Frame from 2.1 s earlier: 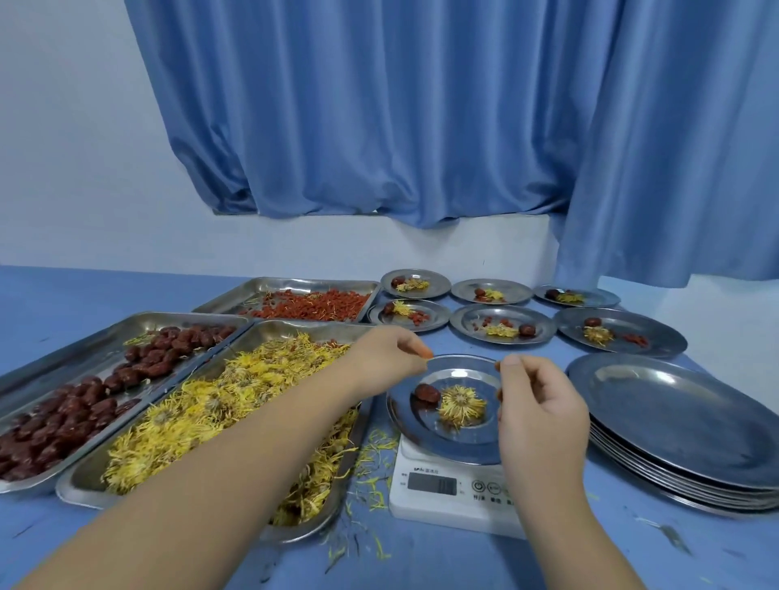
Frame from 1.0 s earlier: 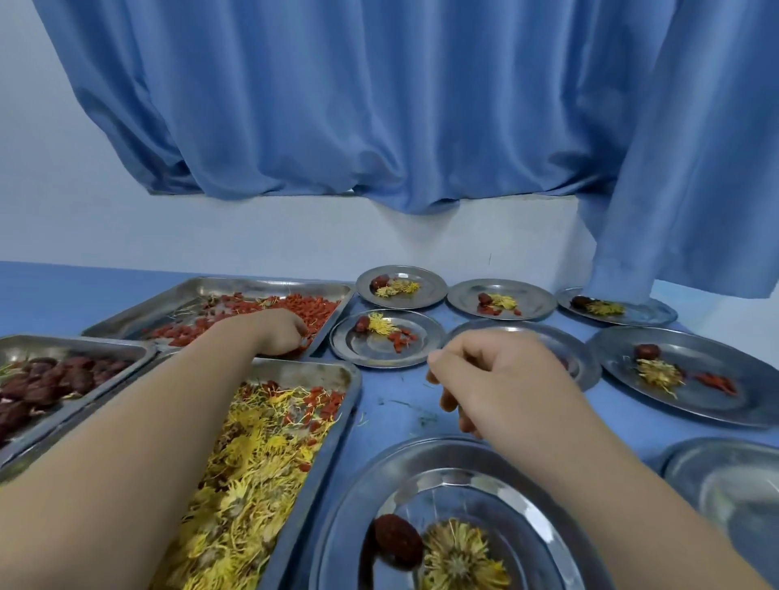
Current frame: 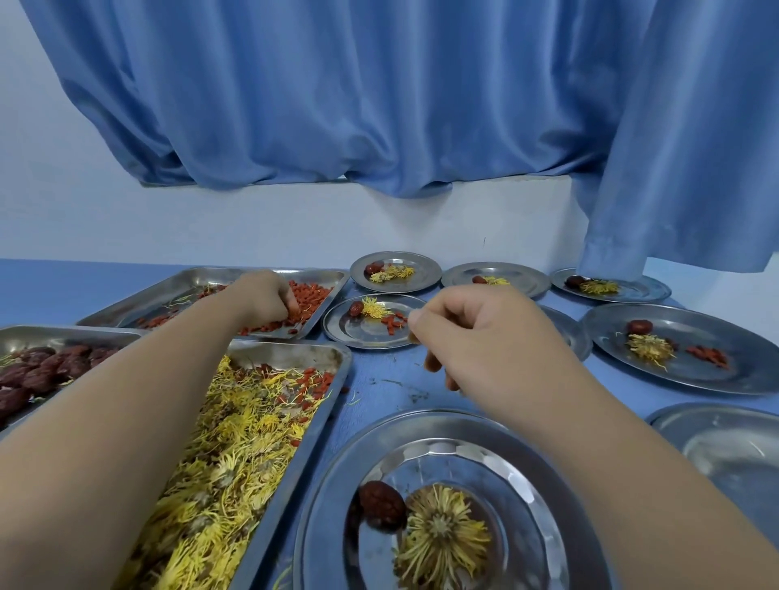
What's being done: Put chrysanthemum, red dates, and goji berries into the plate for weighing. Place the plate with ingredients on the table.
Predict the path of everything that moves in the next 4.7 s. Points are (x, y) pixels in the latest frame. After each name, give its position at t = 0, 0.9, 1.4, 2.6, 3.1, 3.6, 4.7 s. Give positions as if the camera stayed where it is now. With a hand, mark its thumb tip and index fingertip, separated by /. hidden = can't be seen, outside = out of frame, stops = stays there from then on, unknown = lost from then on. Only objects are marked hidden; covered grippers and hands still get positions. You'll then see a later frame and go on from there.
round steel plate: (450, 526) (450, 526) (450, 526) (450, 526) (450, 526) (450, 526) (428, 367)
pinch of red goji berries: (292, 319) (405, 387) (435, 463) (431, 467) (431, 467) (431, 467) (397, 334)
left hand: (276, 310)/(293, 316) (407, 373)/(425, 372) (449, 425)/(472, 408) (357, 476)/(394, 432) (397, 500)/(415, 442) (325, 401)/(346, 391) (86, 349)/(155, 352)
right hand: (413, 311)/(425, 344) (481, 221)/(471, 263) (491, 208)/(480, 254) (446, 334)/(465, 368) (457, 456)/(469, 485) outside (539, 424)/(553, 407)

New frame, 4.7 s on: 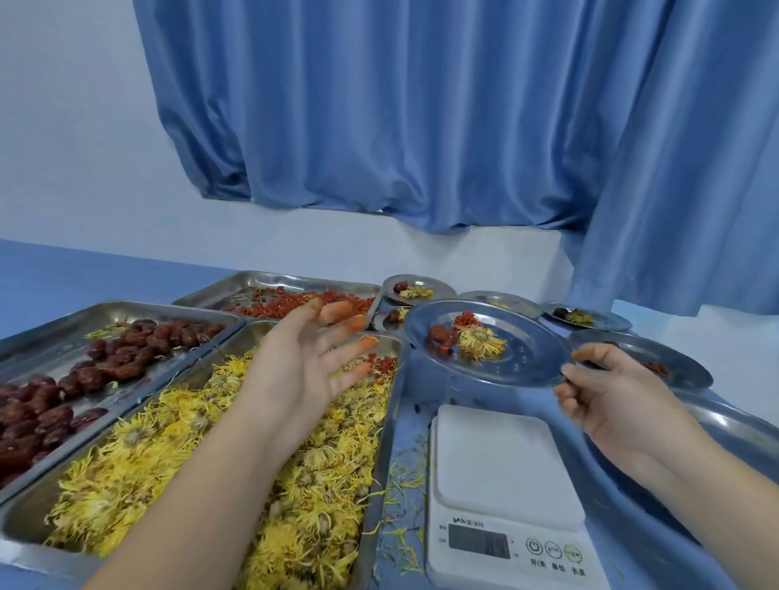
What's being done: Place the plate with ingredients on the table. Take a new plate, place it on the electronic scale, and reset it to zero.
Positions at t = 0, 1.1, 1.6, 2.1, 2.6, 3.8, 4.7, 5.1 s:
round steel plate: (487, 342) (417, 315) (415, 318) (421, 321) stops
pinch of red goji berries: (466, 321) (416, 308) (417, 311) (424, 313) stops
round steel plate: (736, 438) (736, 438) (736, 438) (736, 438) (736, 438) (694, 415) (521, 455) (524, 454)
left hand: (319, 301)/(354, 308) (283, 318)/(325, 316) (290, 321)/(325, 316) (305, 322)/(337, 316) (374, 361)/(403, 354) (421, 430)/(442, 428) (402, 407)/(420, 398) (402, 406)/(420, 401)
right hand: (560, 370)/(570, 357) (450, 329)/(450, 323) (446, 331)/(449, 343) (437, 338)/(441, 339) (635, 441)/(629, 431) (743, 472)/(742, 480) (619, 539)/(611, 534) (611, 536)/(593, 509)

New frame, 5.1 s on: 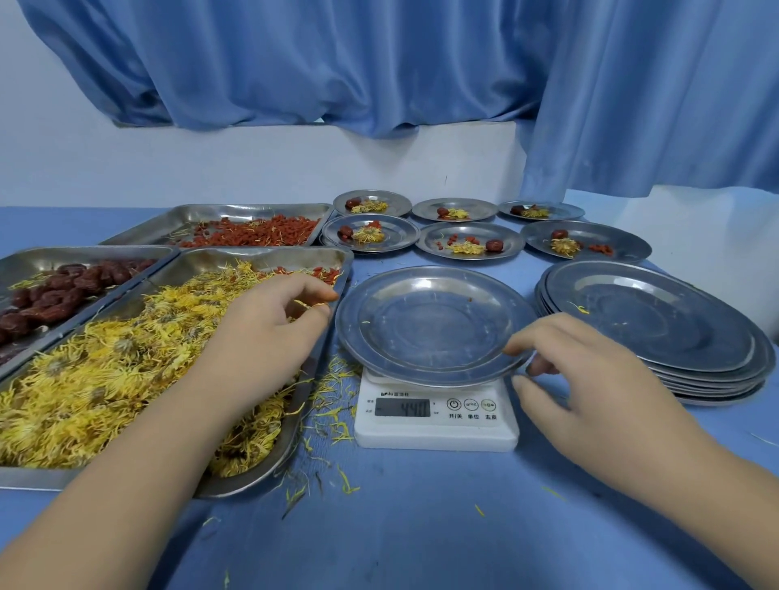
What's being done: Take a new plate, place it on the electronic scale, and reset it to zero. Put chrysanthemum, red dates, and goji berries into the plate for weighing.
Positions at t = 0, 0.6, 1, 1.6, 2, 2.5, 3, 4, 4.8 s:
yellow dried chrysanthemum: hidden hidden hidden hidden hidden hidden hidden (202, 303) (196, 284)
left hand: (323, 300)/(340, 292) (326, 302)/(344, 297) (327, 302)/(344, 296) (328, 300)/(349, 293) (341, 309)/(361, 301) (196, 224)/(211, 239) (224, 356)/(241, 323) (209, 325)/(231, 296) (205, 271)/(228, 266)
right hand: (517, 382)/(502, 363) (488, 457)/(490, 405) (464, 494)/(493, 421) (481, 401)/(515, 395) (481, 428)/(524, 440) (428, 373)/(483, 406) (434, 388)/(502, 411) (436, 392)/(512, 414) (433, 389)/(512, 413)

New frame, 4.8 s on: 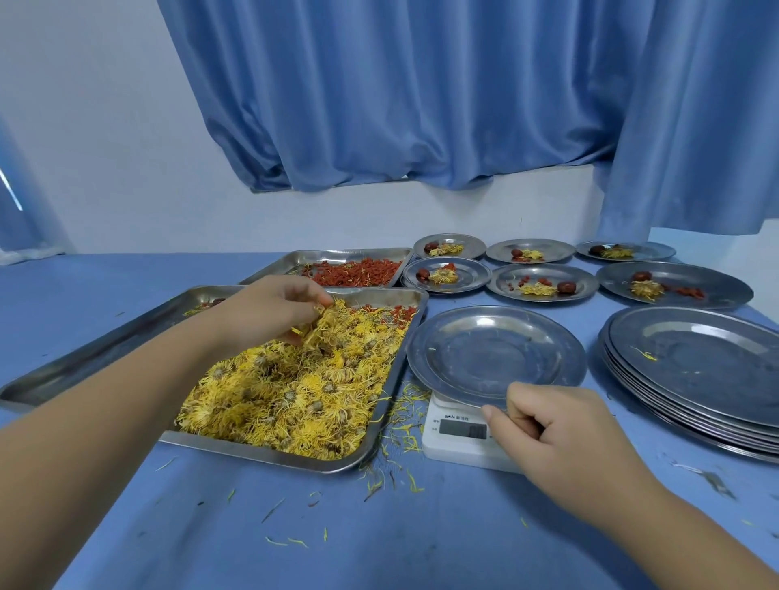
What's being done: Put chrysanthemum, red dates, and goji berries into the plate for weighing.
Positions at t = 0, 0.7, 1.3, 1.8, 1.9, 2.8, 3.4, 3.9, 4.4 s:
yellow dried chrysanthemum: (310, 320) (486, 349) stops
dried red date: hidden hidden hidden hidden hidden (212, 343) (324, 304) (434, 354) (452, 342)
left hand: (318, 311)/(333, 308) (493, 333)/(505, 324) (408, 306)/(424, 300) (218, 294)/(230, 298) (210, 317)/(224, 315) (208, 350)/(215, 349) (329, 307)/(340, 302) (425, 353)/(451, 343) (378, 285)/(388, 281)
right hand: (484, 413)/(547, 438) (541, 362)/(596, 394) (456, 398)/(504, 430) (370, 399)/(362, 385) (369, 402)/(359, 389) (373, 388)/(368, 393) (454, 330)/(438, 336) (532, 305)/(521, 300) (481, 250)/(472, 256)

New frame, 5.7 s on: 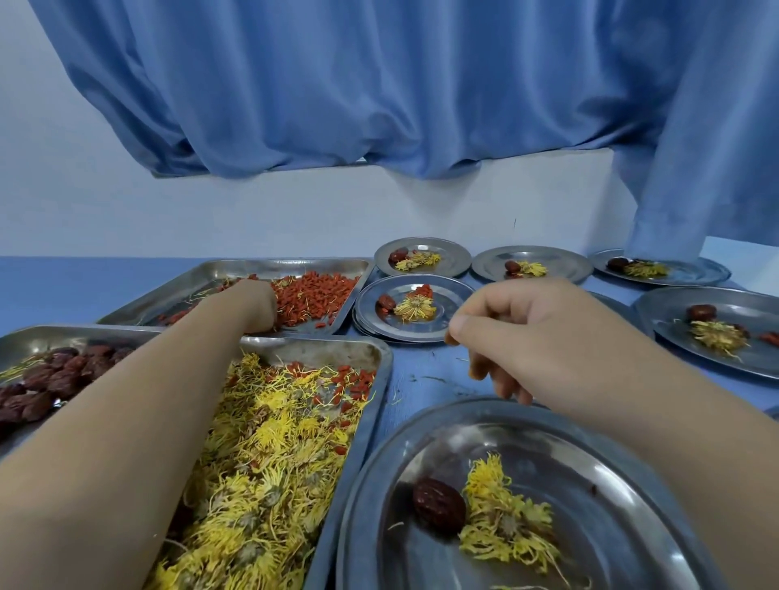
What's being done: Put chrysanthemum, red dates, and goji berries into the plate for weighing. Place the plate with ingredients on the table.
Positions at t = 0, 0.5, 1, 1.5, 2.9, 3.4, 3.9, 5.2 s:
round steel plate: (529, 535) (529, 535) (529, 535) (529, 535) (529, 535) (529, 535) (531, 565) (620, 278)
yellow dried chrysanthemum: (503, 517) (503, 517) (503, 517) (503, 517) (503, 517) (503, 517) (503, 517) (601, 266)
dried red date: (438, 505) (438, 505) (438, 505) (438, 505) (438, 505) (438, 505) (438, 505) (537, 262)
pinch of red goji berries: hidden (292, 299) (347, 320) (494, 562) outside outside outside (582, 318)
left hand: (258, 316)/(267, 328) (288, 304)/(304, 295) (345, 315)/(368, 296) (500, 556)/(556, 555) outside/(551, 574) (504, 578)/(552, 568) (410, 480)/(457, 464) (330, 217)/(375, 200)
right hand: (451, 319)/(450, 339) (467, 302)/(463, 329) (496, 272)/(491, 306) (553, 252)/(546, 296) outside outside outside outside

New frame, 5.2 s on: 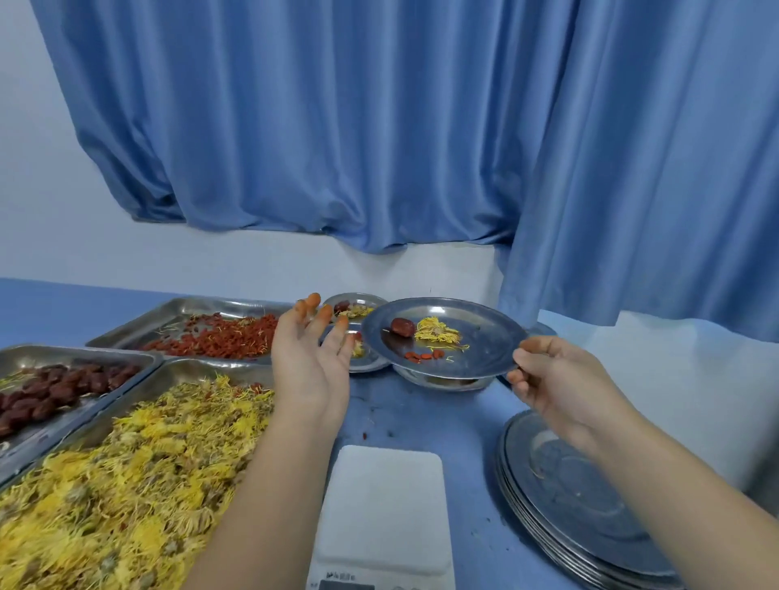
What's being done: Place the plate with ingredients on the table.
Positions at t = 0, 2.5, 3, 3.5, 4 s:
round steel plate: (447, 337) (429, 313) (439, 323) stops
dried red date: (403, 327) hidden hidden (440, 348) (440, 348)
left hand: (307, 302)/(328, 295) (325, 274)/(364, 255) (421, 322)/(459, 325) (325, 446)/(356, 441) (239, 438)/(268, 429)
right hand: (512, 355)/(516, 348) (437, 310)/(436, 311) (543, 385)/(529, 377) (592, 527)/(584, 492) (580, 554)/(574, 517)

